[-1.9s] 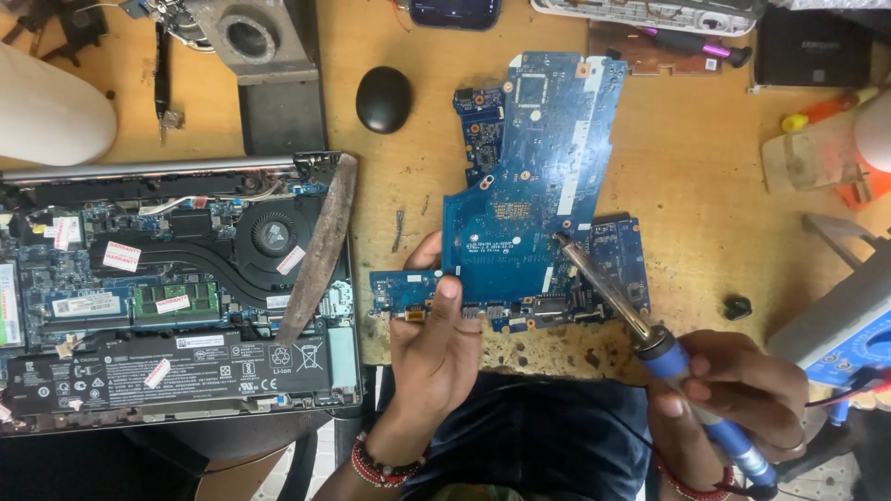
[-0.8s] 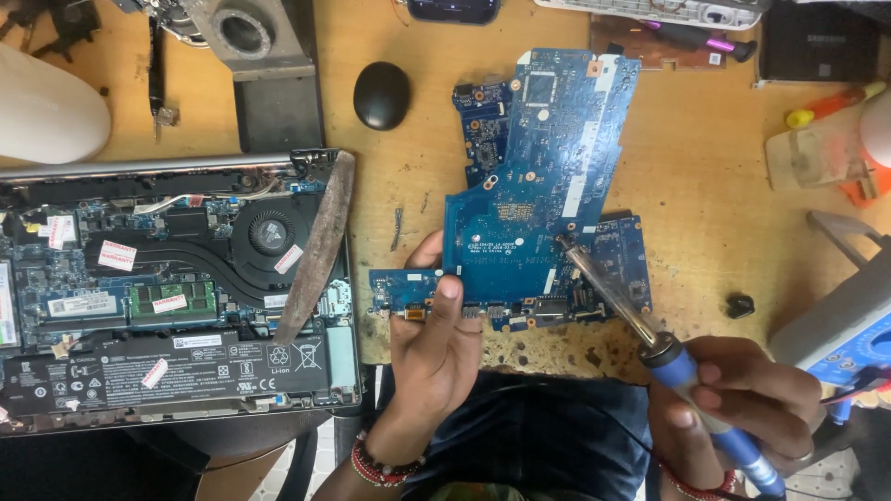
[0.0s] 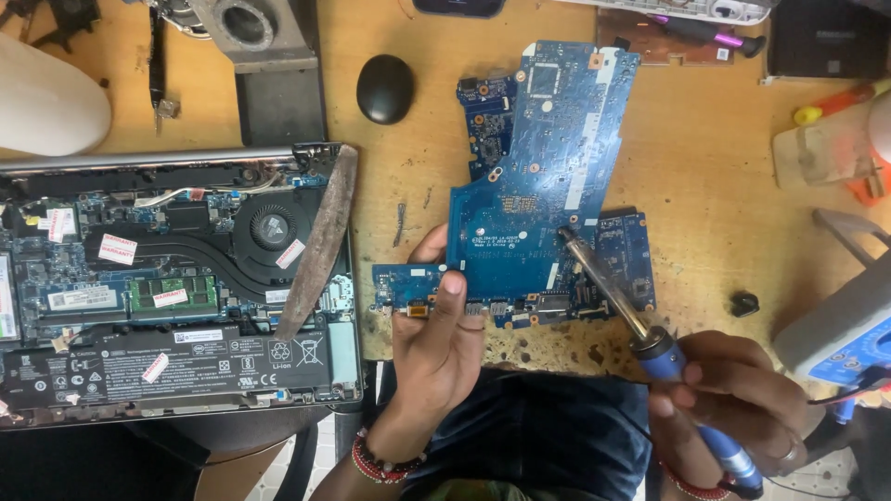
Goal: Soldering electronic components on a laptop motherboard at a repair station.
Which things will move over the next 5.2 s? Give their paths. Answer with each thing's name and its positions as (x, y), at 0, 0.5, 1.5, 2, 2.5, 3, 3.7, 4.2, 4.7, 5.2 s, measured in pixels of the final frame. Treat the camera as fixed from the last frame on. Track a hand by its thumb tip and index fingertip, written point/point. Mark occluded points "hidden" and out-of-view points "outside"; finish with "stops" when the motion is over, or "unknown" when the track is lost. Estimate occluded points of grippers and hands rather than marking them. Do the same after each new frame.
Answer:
blue-handled soldering iron: (656, 348) (652, 348) (663, 354) (661, 349) (670, 353) (678, 354) (675, 345) (680, 348) (669, 349) (666, 348)
right hand: (661, 391)/(686, 409) (648, 392)/(674, 408) (673, 394)/(693, 410) (674, 390)/(689, 403) (690, 395)/(708, 409) (703, 399)/(728, 411) (701, 389)/(724, 405) (709, 387)/(723, 411) (688, 391)/(714, 404) (685, 391)/(705, 404)

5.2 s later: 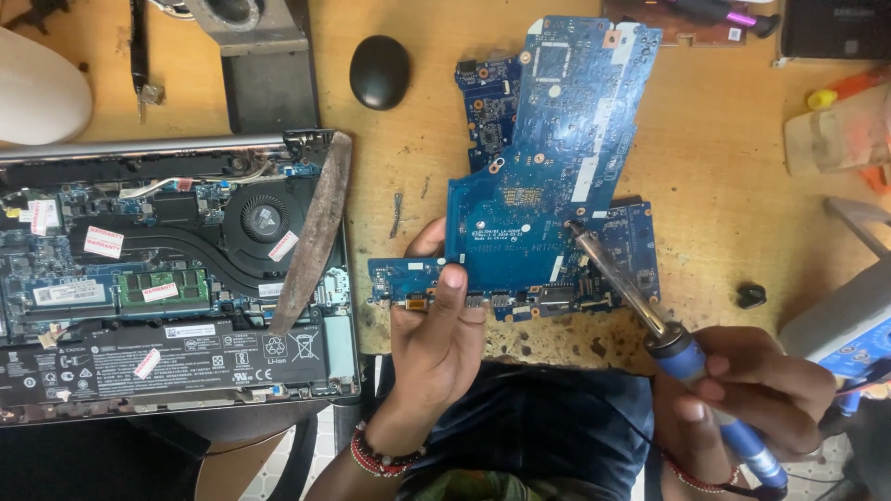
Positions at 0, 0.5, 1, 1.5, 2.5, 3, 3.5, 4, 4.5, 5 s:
right hand: (692, 390)/(712, 403) (698, 392)/(722, 403) (701, 391)/(727, 406) (719, 397)/(737, 408) (713, 389)/(736, 405) (721, 393)/(738, 398) (729, 387)/(747, 398) (733, 397)/(747, 403) (720, 394)/(736, 400) (711, 396)/(725, 406)

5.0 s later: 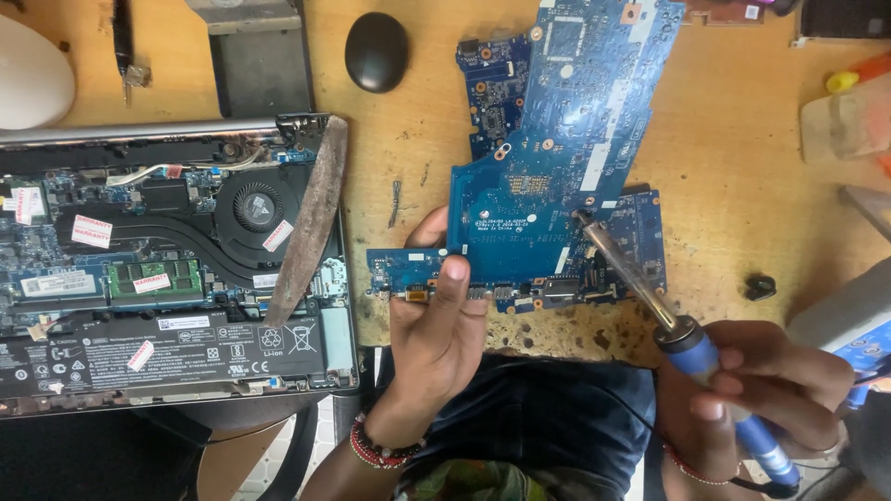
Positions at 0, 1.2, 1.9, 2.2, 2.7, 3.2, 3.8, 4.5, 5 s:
blue-handled soldering iron: (682, 338) (679, 339) (681, 338) (682, 337) (689, 340) (682, 333) (661, 332) (667, 335) (679, 332)
right hand: (719, 395)/(732, 404) (716, 389)/(731, 402) (724, 388)/(737, 402) (727, 385)/(735, 403) (746, 397)/(751, 403) (736, 385)/(740, 394) (698, 385)/(678, 379) (701, 388)/(695, 383) (730, 385)/(735, 393)

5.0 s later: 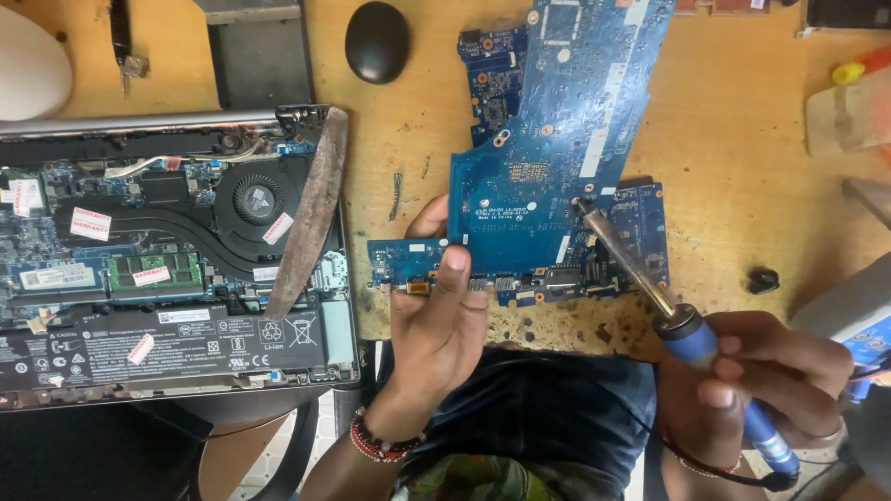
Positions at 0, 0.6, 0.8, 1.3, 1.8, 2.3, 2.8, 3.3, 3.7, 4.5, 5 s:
blue-handled soldering iron: (681, 327) (679, 328) (678, 327) (676, 326) (678, 324) (659, 334) (665, 333) (669, 335) (677, 333) (682, 335) (687, 324)
right hand: (732, 380)/(738, 388) (726, 384)/(725, 390) (724, 379)/(729, 388) (721, 373)/(729, 386) (728, 374)/(739, 380) (692, 380)/(677, 388) (698, 384)/(687, 385) (713, 394)/(699, 382) (721, 388)/(716, 384) (729, 389)/(726, 388) (735, 381)/(743, 385)

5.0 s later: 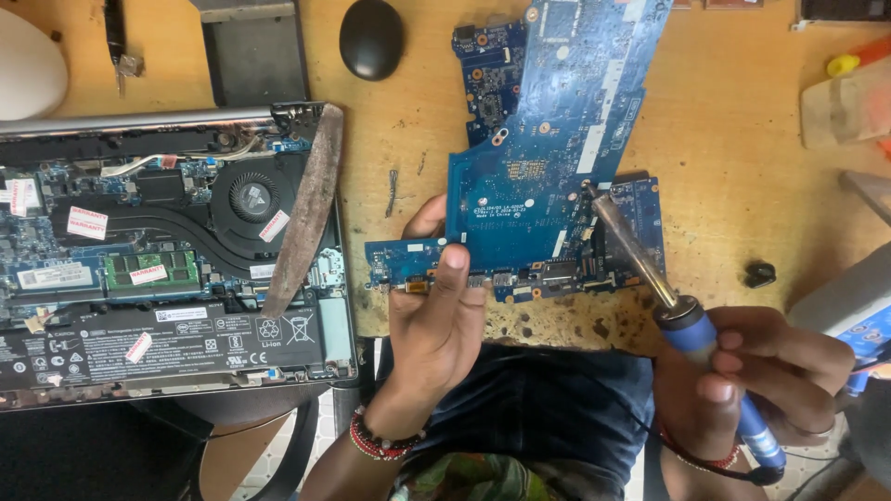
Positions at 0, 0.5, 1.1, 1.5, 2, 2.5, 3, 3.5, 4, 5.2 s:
blue-handled soldering iron: (682, 319) (669, 320) (658, 321) (656, 322) (665, 328) (650, 327) (641, 330) (646, 328) (651, 327) (691, 305)
right hand: (729, 375)/(737, 379) (706, 383)/(713, 374) (685, 377)/(666, 380) (684, 373)/(663, 384) (706, 390)/(683, 369) (673, 377)/(662, 387) (657, 387)/(663, 386) (663, 379)/(667, 380) (672, 380)/(674, 377) (763, 337)/(758, 336)

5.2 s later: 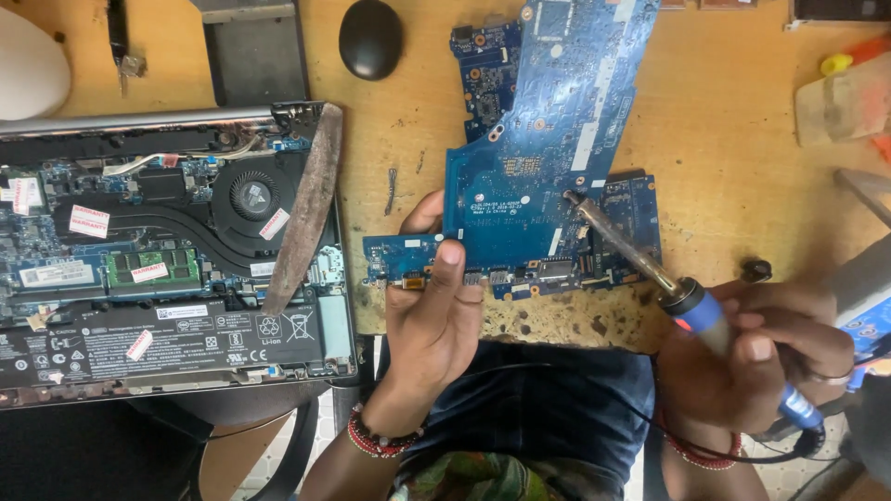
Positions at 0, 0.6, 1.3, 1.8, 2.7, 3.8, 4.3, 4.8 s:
large blue L-shaped motherboard: (542, 143) (545, 145) (543, 143) (527, 136) (524, 135) (531, 142) stops
blue-handled soldering iron: (688, 302) (700, 287) (729, 294) (663, 312) (654, 311) (666, 312) (662, 313) (659, 311)
right hand: (759, 333)/(754, 332) (780, 299)/(762, 308) (793, 365)/(798, 344) (661, 346)/(709, 367) (654, 351)/(691, 364) (664, 350)/(694, 366) (656, 351)/(699, 368) (657, 354)/(694, 365)

